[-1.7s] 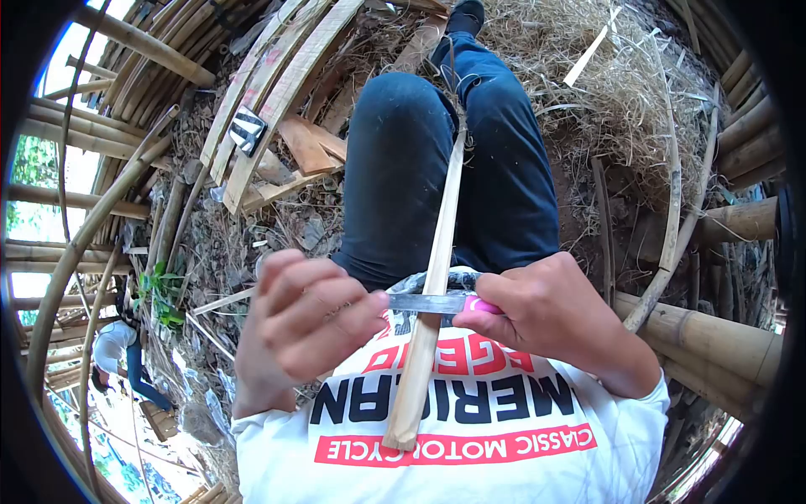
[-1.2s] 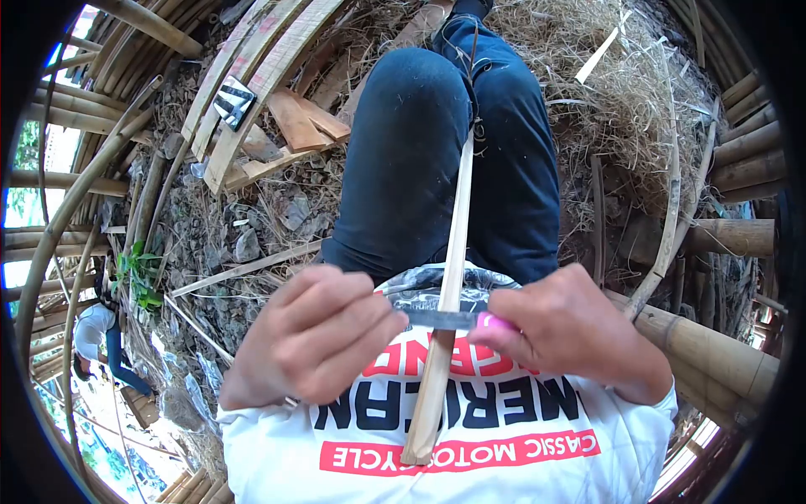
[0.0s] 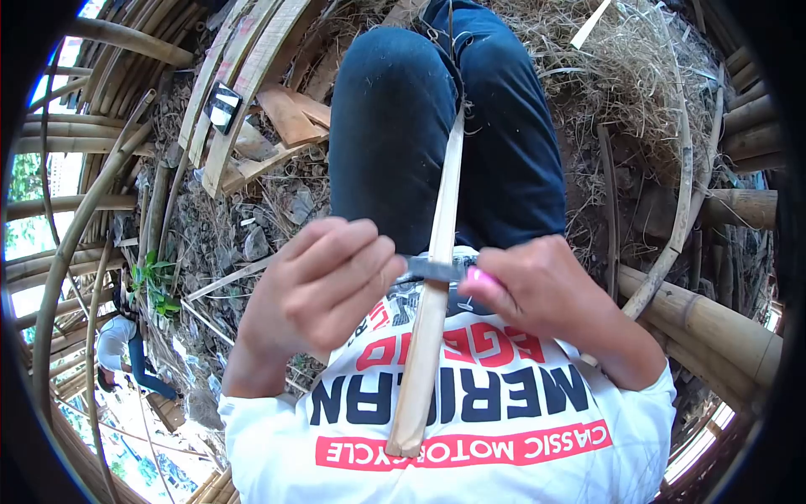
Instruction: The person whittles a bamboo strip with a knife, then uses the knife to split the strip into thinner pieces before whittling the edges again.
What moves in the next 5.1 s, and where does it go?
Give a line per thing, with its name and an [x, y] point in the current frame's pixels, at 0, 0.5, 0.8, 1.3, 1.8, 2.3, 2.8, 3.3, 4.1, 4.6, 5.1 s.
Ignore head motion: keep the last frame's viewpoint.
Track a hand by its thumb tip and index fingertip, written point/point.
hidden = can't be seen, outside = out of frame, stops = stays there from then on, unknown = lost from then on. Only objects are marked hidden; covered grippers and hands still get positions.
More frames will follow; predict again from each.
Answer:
knife with pink handle: [448, 272] [444, 289] [444, 247] [445, 237] [443, 232] [451, 228] [441, 339] [441, 300] [435, 263] [444, 247] [440, 221]
left hand: [378, 278]/[390, 257] [378, 277]/[389, 256] [385, 252]/[395, 234] [387, 237]/[393, 224] [385, 238]/[392, 215] [399, 228]/[405, 212] [365, 364]/[383, 336] [369, 306]/[386, 283] [372, 273]/[390, 249] [387, 257]/[409, 233] [388, 226]/[406, 202]
right hand: [458, 285]/[495, 284] [457, 302]/[496, 297] [458, 263]/[491, 267] [457, 250]/[492, 253] [458, 243]/[492, 248] [466, 235]/[496, 244] [457, 361]/[510, 341] [456, 315]/[499, 311] [448, 271]/[483, 277] [453, 256]/[475, 262] [448, 232]/[473, 240]

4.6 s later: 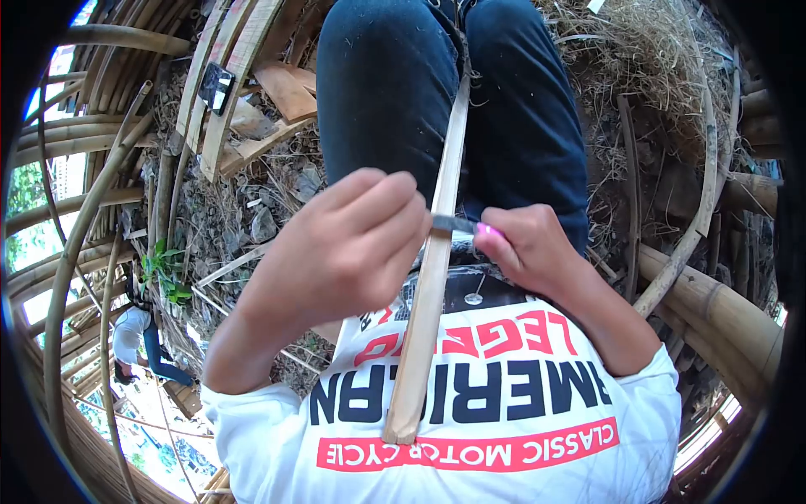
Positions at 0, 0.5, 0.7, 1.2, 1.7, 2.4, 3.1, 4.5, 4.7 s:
knife with pink handle: [458, 226] [453, 195] [441, 203] [436, 233] [434, 221] [439, 222] [467, 177] outside outside
long bamboo strip: [438, 246] [438, 246] [438, 246] [438, 246] [438, 246] [438, 246] [441, 217] outside outside
left hand: [391, 238]/[416, 210] [392, 202]/[412, 173] [379, 215]/[396, 182] [376, 252]/[383, 232] [380, 230]/[381, 216] [386, 229]/[388, 215] [439, 361]/[442, 328] [192, 215]/[208, 178] [319, 105]/[323, 106]
right hand: [469, 235]/[493, 241] [462, 207]/[490, 216] [453, 211]/[476, 228] [453, 233]/[489, 240] [454, 225]/[485, 233] [456, 223]/[488, 228] [471, 192]/[485, 207] [605, 15]/[584, 71] [588, 8]/[581, 65]

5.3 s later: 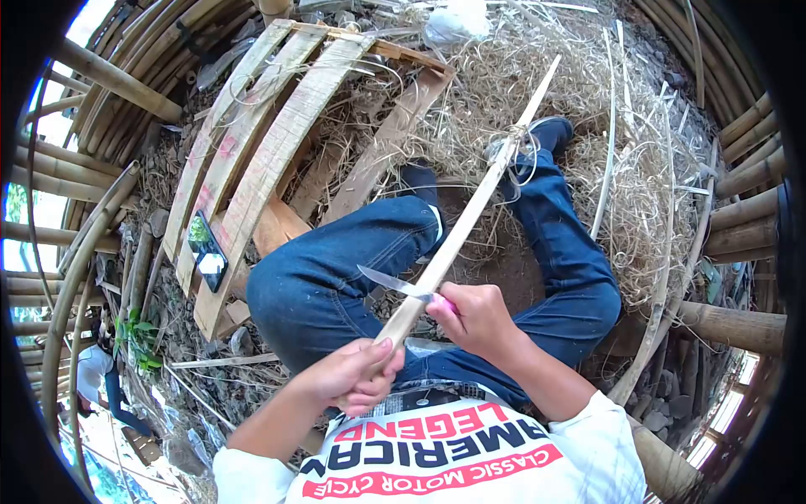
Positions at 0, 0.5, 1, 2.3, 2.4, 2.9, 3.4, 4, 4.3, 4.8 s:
knife with pink handle: [405, 289] [433, 318] [473, 276] [484, 263] [451, 307] [470, 287] [481, 264] [471, 289] [446, 316] [446, 315]
long bamboo strip: [469, 220] [475, 234] [486, 252] [478, 267] [475, 271] [471, 274] [469, 279] [467, 283] stops
left hand: [390, 332]/[386, 369] [434, 372]/[414, 360] [452, 395]/[430, 369] [447, 392]/[423, 376] [444, 394]/[423, 378] [443, 392]/[419, 379] [444, 389]/[422, 377] [439, 392]/[417, 382] stops
right hand: [423, 303]/[443, 305] [446, 329]/[465, 326] [482, 289]/[490, 303] [500, 272]/[503, 284] [475, 310]/[483, 313] [488, 295]/[490, 302] [489, 292]/[492, 300] [485, 302]/[488, 312] [468, 329]/[466, 341] [465, 325]/[472, 345]

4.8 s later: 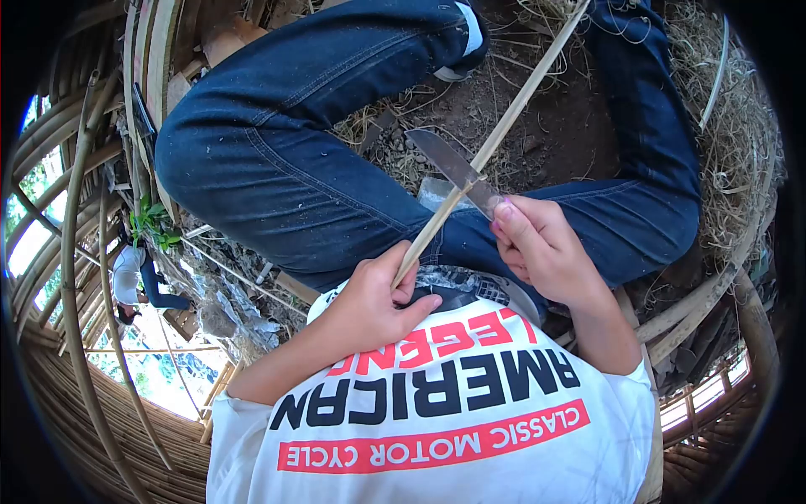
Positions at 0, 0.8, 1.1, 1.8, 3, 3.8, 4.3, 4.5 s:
knife with pink handle: [465, 175] [449, 213] [436, 228] [364, 238] [280, 319] [246, 349] [144, 377] [118, 432]
long bamboo strip: [504, 126] [524, 115] [534, 99] [365, 192] [253, 320] [258, 327] [157, 315] [158, 429]
left hand: [435, 300]/[410, 276] [439, 302]/[413, 280] [436, 309]/[410, 280] [290, 374]/[270, 323] [263, 357]/[250, 352] [272, 338]/[265, 333] [194, 317]/[195, 309] [197, 353]/[193, 343]
right hand: [495, 201]/[501, 238] [491, 221]/[506, 260] [471, 240]/[487, 276] [392, 267]/[406, 298] [309, 345]/[354, 384] [267, 366]/[312, 403] [192, 400]/[227, 400] [167, 450]/[123, 402]

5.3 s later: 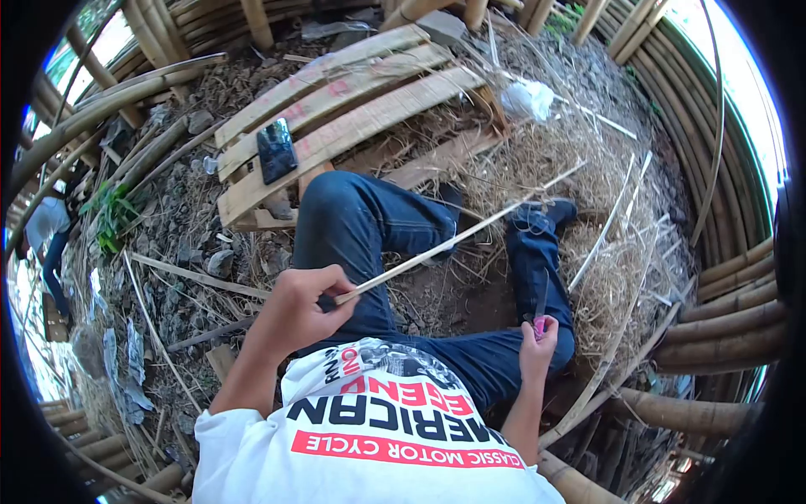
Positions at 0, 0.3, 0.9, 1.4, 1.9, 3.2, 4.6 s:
knife with pink handle: [542, 305] [488, 285] [449, 282] [464, 280] [481, 280] [474, 271] [507, 243]
long bamboo strip: [460, 237] [475, 247] [486, 249] [491, 255] [494, 264] [486, 268] [472, 271]
left hand: [356, 298]/[353, 291] [380, 318]/[366, 313] [422, 315]/[395, 319] [430, 323]/[408, 323] [437, 337]/[428, 329] [415, 343]/[424, 332] [403, 342]/[409, 331]
right hand: [524, 318]/[539, 312] [494, 303]/[497, 291] [462, 294]/[470, 304] [476, 294]/[483, 303] [487, 294]/[494, 303] [490, 285]/[494, 296] [511, 258]/[515, 267]

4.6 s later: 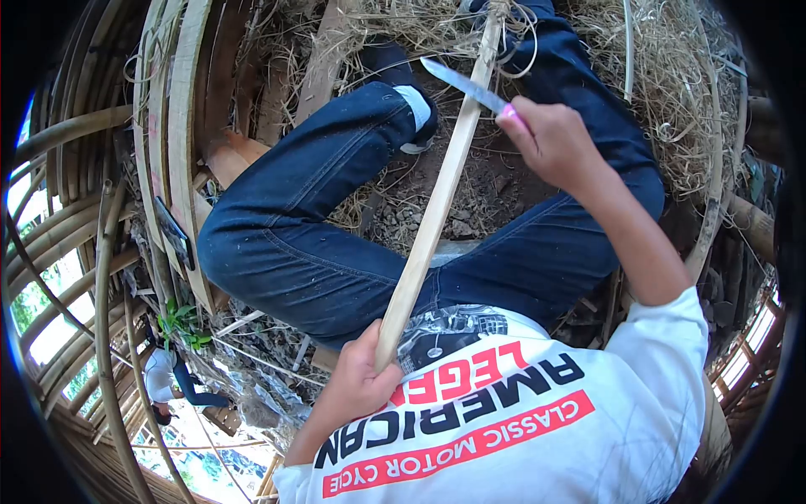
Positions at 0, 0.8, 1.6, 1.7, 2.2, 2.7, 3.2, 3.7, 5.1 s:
knife with pink handle: [476, 92] [406, 293] [408, 278] [414, 249] [480, 162] [403, 283] [433, 205] [415, 235] [425, 200]
long bamboo strip: [451, 170] [462, 179] [460, 185] [461, 181] [462, 188] [460, 188] [451, 191] [452, 195] [454, 204]
left hand: [394, 357]/[399, 330] [441, 349]/[423, 339] [435, 341]/[419, 333] [433, 344]/[408, 344] [429, 347]/[406, 346] [430, 345]/[407, 343] [425, 344]/[413, 334] stops
right hand: [497, 117]/[517, 119] [434, 306]/[471, 296] [433, 290]/[464, 278] [442, 259]/[472, 254] [488, 178]/[498, 202] [438, 281]/[462, 276] [450, 238]/[483, 235] [439, 256]/[472, 248] [445, 235]/[466, 238]

